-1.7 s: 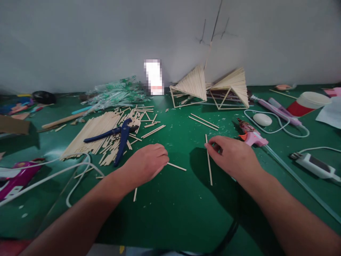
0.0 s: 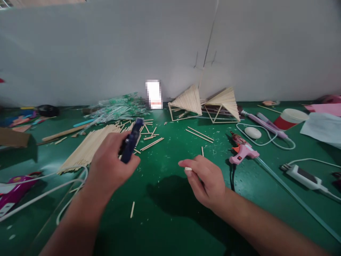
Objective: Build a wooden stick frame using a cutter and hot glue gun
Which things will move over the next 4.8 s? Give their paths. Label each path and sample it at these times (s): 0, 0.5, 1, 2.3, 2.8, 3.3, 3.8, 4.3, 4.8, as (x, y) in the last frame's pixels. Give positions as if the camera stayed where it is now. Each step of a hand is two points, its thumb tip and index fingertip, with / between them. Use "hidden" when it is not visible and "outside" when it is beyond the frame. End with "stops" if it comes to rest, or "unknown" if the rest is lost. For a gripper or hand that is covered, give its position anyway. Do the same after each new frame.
blue cutter: (131, 144) (167, 175) (167, 176) (165, 169) (163, 161) (166, 169) (166, 169) (166, 170) (166, 172)
thin wooden stick: (190, 170) (190, 174) (189, 174) hidden (184, 161) (186, 167) (187, 168) (186, 168) (187, 171)
left hand: (132, 152)/(133, 135) (164, 178)/(167, 159) (162, 179)/(167, 160) (162, 174)/(163, 165) (163, 166)/(164, 152) (164, 173)/(165, 160) (162, 172)/(164, 160) (162, 171)/(162, 160) (163, 175)/(165, 161)
right hand: (188, 171)/(179, 166) (189, 176)/(182, 172) (189, 175)/(184, 175) (185, 168)/(184, 176) (185, 163)/(178, 161) (186, 169)/(182, 175) (186, 170)/(182, 177) (186, 170)/(187, 181) (187, 174)/(182, 177)

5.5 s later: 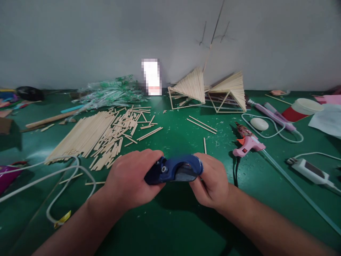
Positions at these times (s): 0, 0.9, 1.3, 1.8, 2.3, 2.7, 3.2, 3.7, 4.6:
blue cutter: (164, 170) (159, 159) (120, 138) (122, 139) (119, 139) (119, 139) (119, 142) (133, 138) (144, 138)
thin wooden stick: hidden (185, 162) (176, 159) (203, 156) (183, 148) (165, 151) stops
thin wooden stick: (205, 148) (205, 148) (205, 148) (200, 165) (196, 164) stops
left hand: (159, 172)/(161, 161) (157, 162)/(159, 145) (131, 141)/(119, 135) (132, 139)/(124, 132) (170, 158)/(172, 154) (151, 148)/(152, 139) (124, 151)/(117, 135) (137, 145)/(131, 127) (145, 148)/(143, 127)
right hand: (190, 171)/(187, 177) (183, 164)/(178, 163) (176, 161)/(174, 158) (208, 149)/(202, 146) (194, 136)/(187, 141) (211, 130)/(208, 128) (208, 132)/(210, 135) (206, 132)/(205, 134) (194, 125)/(195, 120)

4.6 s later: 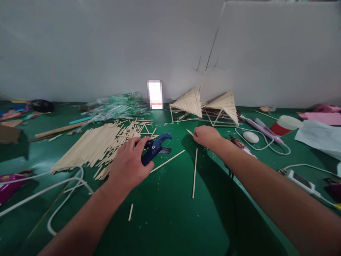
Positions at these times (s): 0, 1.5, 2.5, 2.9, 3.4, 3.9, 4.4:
blue cutter: (151, 149) (169, 173) (170, 173) (168, 171) (164, 163) (167, 165) (167, 165)
thin wooden stick: (195, 135) (185, 165) (187, 164) (186, 163) (185, 161) stops
left hand: (149, 158)/(148, 139) (160, 180)/(167, 154) (160, 179)/(165, 163) (160, 177)/(163, 163) (159, 172)/(160, 158) stops
right hand: (193, 138)/(194, 132) (189, 173)/(184, 172) (191, 173)/(185, 174) (191, 171)/(186, 173) (187, 165)/(181, 166) (188, 166)/(182, 169) (188, 167)/(183, 171)

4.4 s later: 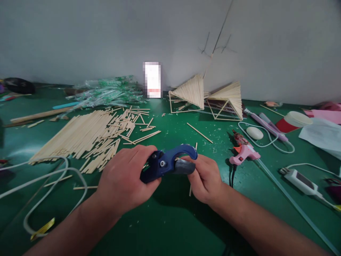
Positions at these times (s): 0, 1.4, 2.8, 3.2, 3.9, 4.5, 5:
blue cutter: (162, 164) (162, 166) (156, 167) (159, 163) (160, 161) (160, 159) (159, 157)
thin wooden stick: (185, 161) hidden hidden (185, 157) stops
left hand: (153, 170)/(156, 153) (154, 172)/(156, 158) (150, 173)/(154, 156) (152, 169)/(154, 151) (150, 166)/(152, 151) (150, 165)/(150, 151) (148, 164)/(147, 155)
right hand: (188, 165)/(181, 170) (186, 169)/(183, 174) (190, 162)/(182, 160) (190, 160)/(182, 156) (188, 159)/(182, 155) (189, 157)/(183, 158) (186, 157)/(182, 158)

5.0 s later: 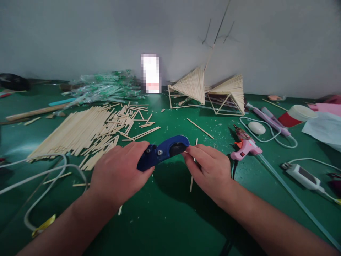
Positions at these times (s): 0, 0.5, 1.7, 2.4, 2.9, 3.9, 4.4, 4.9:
blue cutter: (158, 153) (159, 154) (160, 160) (116, 128) (120, 131) (131, 137) (130, 136) (112, 125)
thin wooden stick: (186, 151) (183, 149) hidden (202, 146) (195, 140) (176, 116) (154, 121) (167, 117)
left hand: (147, 160)/(146, 151) (152, 160)/(151, 145) (151, 165)/(152, 152) (125, 134)/(115, 125) (135, 137)/(129, 121) (146, 149)/(145, 127) (143, 147)/(142, 130) (119, 133)/(112, 111)
right hand: (186, 152)/(182, 154) (188, 153)/(182, 152) (188, 157)/(182, 161) (199, 151)/(193, 151) (181, 144)/(176, 143) (159, 120)/(158, 126) (145, 128)/(137, 128) (152, 117)/(151, 127)

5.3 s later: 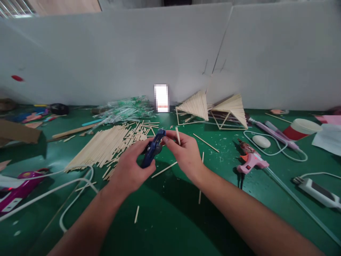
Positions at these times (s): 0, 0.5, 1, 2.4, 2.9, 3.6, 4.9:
blue cutter: (152, 151) (153, 153) (153, 153) (129, 151) stops
thin wooden stick: (178, 137) (180, 137) (180, 138) (215, 104) (219, 104) stops
left hand: (154, 159)/(155, 139) (157, 159)/(154, 151) (155, 160)/(151, 160) (196, 190)/(205, 158) (207, 199)/(223, 156) (215, 200)/(227, 159) (212, 191)/(226, 163)
right hand: (163, 138)/(159, 135) (166, 139)/(161, 138) (165, 141)/(161, 139) (214, 104)/(228, 93) (222, 100)/(234, 93) (223, 103)/(234, 96) (221, 105)/(230, 96)

